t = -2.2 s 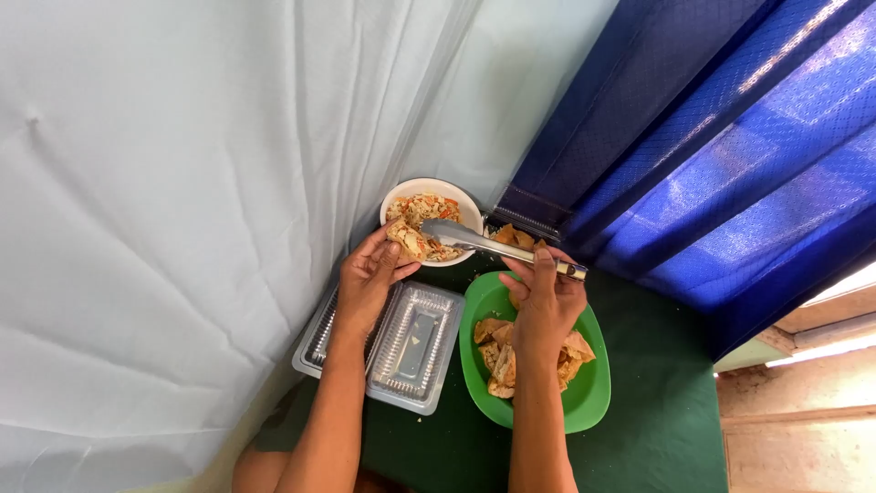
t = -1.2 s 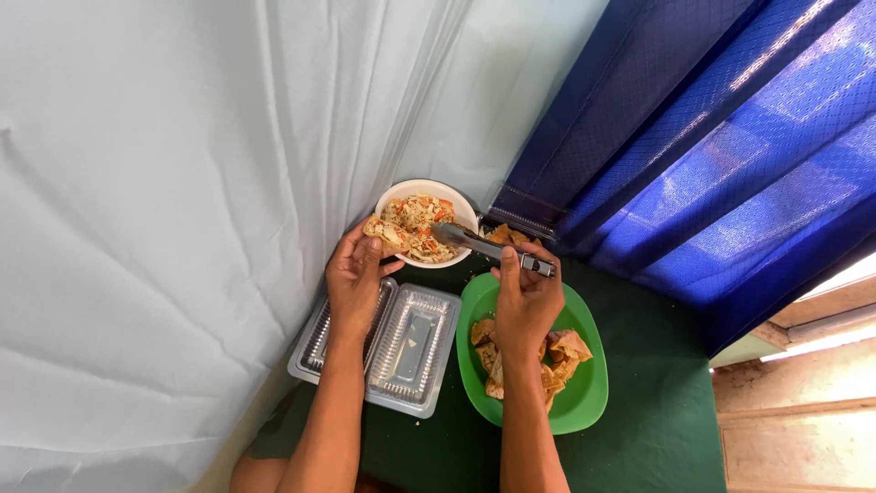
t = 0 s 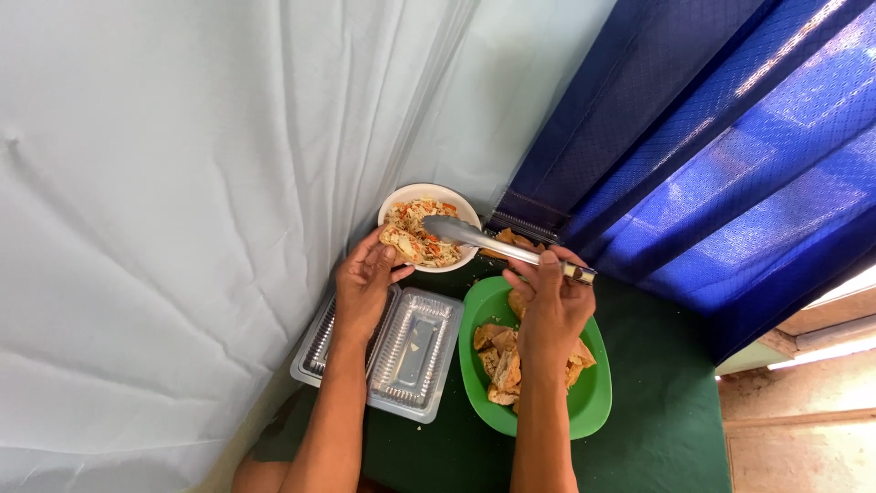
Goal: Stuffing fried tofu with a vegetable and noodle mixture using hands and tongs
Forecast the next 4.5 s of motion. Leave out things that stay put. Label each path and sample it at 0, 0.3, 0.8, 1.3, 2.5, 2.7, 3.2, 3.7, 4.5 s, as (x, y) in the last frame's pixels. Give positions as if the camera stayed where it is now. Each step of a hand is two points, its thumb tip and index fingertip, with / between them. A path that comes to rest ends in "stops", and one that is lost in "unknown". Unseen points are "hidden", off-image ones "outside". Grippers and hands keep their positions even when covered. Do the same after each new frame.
metal tongs: (504, 248) (487, 248) (497, 254) (487, 250) (472, 254) (489, 246) (498, 244) (492, 241) (481, 232)
right hand: (554, 255)/(554, 250) (537, 254)/(539, 246) (516, 253)/(528, 247) (530, 253)/(533, 246) (513, 256)/(504, 262) (538, 253)/(529, 252) (519, 237)/(528, 235) (509, 234)/(518, 233) (522, 224)/(527, 220)

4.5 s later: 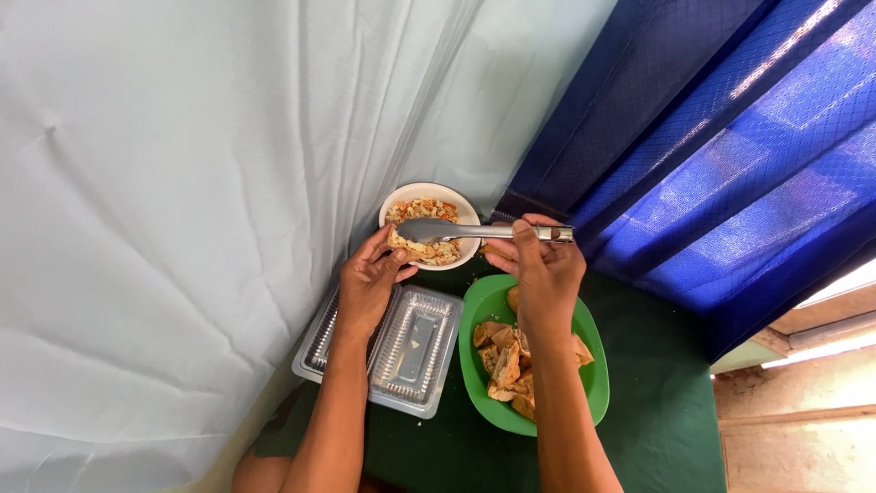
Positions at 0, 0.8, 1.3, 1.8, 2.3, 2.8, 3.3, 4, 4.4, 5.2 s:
metal tongs: (483, 231) (476, 239) (520, 225) (504, 225) (510, 197) (507, 201) (517, 212) (527, 211) (506, 215) (509, 217)
right hand: (524, 223)/(529, 220) (515, 226)/(511, 237) (536, 219)/(549, 212) (510, 221)/(521, 208) (531, 190)/(540, 185) (527, 191)/(535, 187) (530, 203)/(541, 198) (549, 202)/(558, 196) (540, 202)/(544, 194) (550, 207)/(551, 203)

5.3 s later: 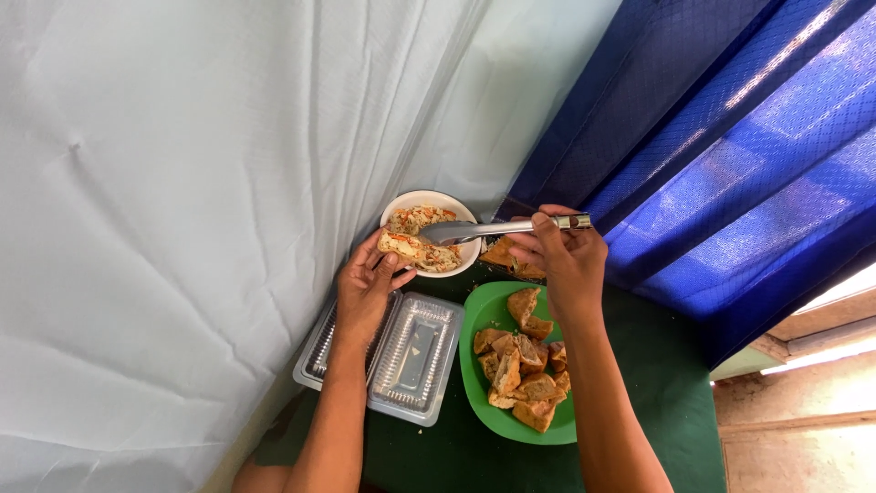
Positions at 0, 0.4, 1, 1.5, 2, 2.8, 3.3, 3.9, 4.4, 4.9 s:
metal tongs: (502, 227) (504, 222) (471, 243) (469, 247) (472, 244) (502, 248) (490, 256) (499, 260) (511, 244) (471, 250)
left hand: (392, 255)/(383, 228) (392, 255)/(384, 227) (405, 260)/(389, 228) (406, 260)/(394, 232) (408, 262)/(397, 233) (407, 262)/(397, 234) (405, 261)/(394, 235) (406, 261)/(393, 235) (408, 263)/(396, 236) (409, 263)/(401, 237)
right hand: (542, 215)/(543, 211) (547, 213)/(547, 209) (512, 236)/(502, 251) (508, 238)/(501, 249) (514, 240)/(501, 251) (543, 246)/(540, 252) (523, 258)/(531, 253) (523, 265)/(539, 260) (556, 246)/(561, 244) (510, 246)/(497, 260)

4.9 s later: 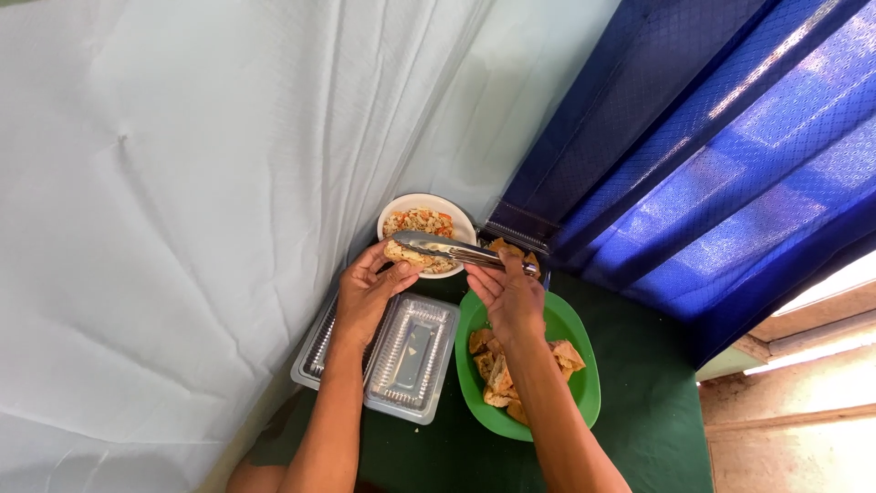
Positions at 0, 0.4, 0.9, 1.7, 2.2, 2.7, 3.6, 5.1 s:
stuffed fried tofu piece: (407, 255) (407, 254) (404, 256) (411, 253) (420, 312) (431, 345) (425, 351) (435, 323)
left hand: (405, 264)/(397, 239) (406, 263)/(400, 241) (405, 260)/(399, 240) (411, 263)/(399, 239) (421, 324)/(406, 293) (430, 357)/(410, 328) (425, 364)/(402, 336) (429, 333)/(430, 298)
right hand: (504, 249)/(492, 262) (510, 244)/(500, 257) (510, 248)/(500, 260) (467, 278)/(487, 262) (484, 363)/(488, 354) (445, 418)/(446, 403) (433, 427)/(430, 415) (422, 426)/(425, 396)

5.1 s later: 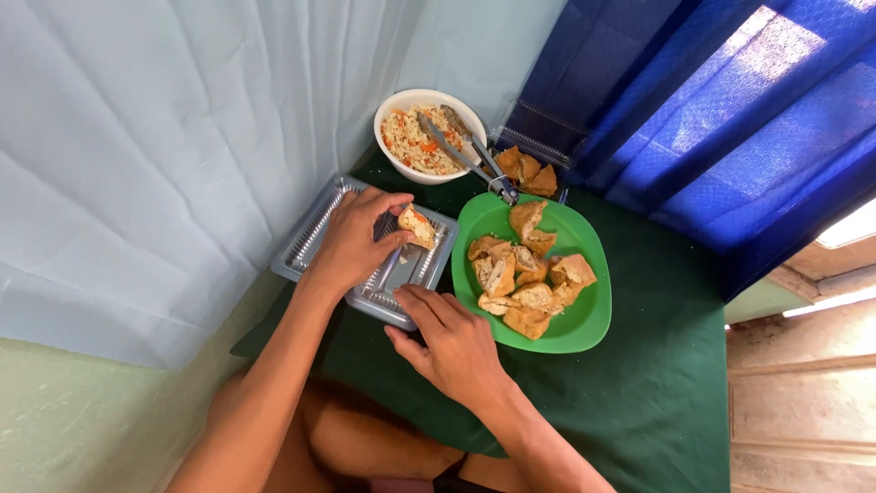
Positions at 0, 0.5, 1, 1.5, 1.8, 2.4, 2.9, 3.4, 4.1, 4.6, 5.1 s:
fried tofu triangle: hidden hidden hidden (631, 271) (631, 271) (620, 252) (570, 238) (568, 248) (548, 229) (550, 225) (557, 232)
left hand: (410, 237)/(413, 199) (402, 241)/(406, 197) (403, 238)/(388, 189) (289, 277)/(284, 263) (297, 279)/(287, 263) (314, 281)/(304, 256) (517, 243)/(519, 230) (509, 234)/(501, 236) (517, 236)/(527, 217) (538, 223)/(542, 216) (490, 231)/(503, 226)
right hand: (388, 322)/(393, 291) (398, 327)/(398, 301) (428, 315)/(432, 297) (651, 294)/(672, 281) (643, 287)/(652, 258) (601, 266)/(619, 244) (564, 243)/(565, 225) (554, 247)/(558, 232) (563, 241)/(557, 236) (563, 241)/(561, 221) (573, 233)/(579, 219)

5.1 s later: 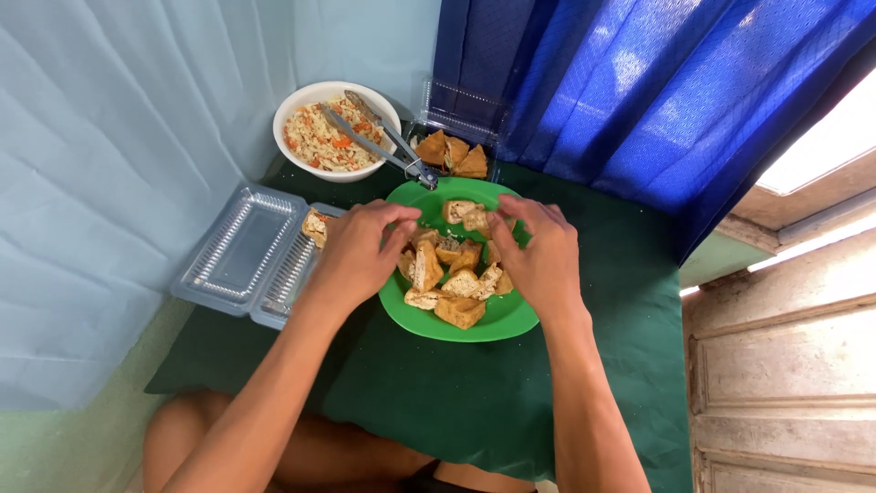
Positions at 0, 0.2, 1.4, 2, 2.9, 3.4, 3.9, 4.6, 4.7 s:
slit fried tofu piece: (426, 266) (426, 266) (406, 257) (413, 258) (427, 222) (444, 238) (423, 231) (417, 228) (410, 220)
fried tofu wedge: (463, 257) (456, 256) (434, 255) (434, 255) (457, 238) hidden hidden hidden hidden
left hand: (406, 227)/(422, 220) (400, 263)/(410, 242) (398, 256)/(402, 248) (406, 247)/(411, 244) (413, 234)/(422, 204) (422, 239)/(438, 220) (407, 234)/(420, 211) (399, 232)/(414, 202) (395, 226)/(409, 201)
right hand: (495, 218)/(499, 202) (436, 261)/(443, 238) (475, 272)/(462, 267) (467, 256)/(442, 244) (482, 218)/(483, 206) (451, 231)/(450, 213) (438, 242)/(440, 223) (437, 235)/(439, 217) (435, 228)/(435, 213)

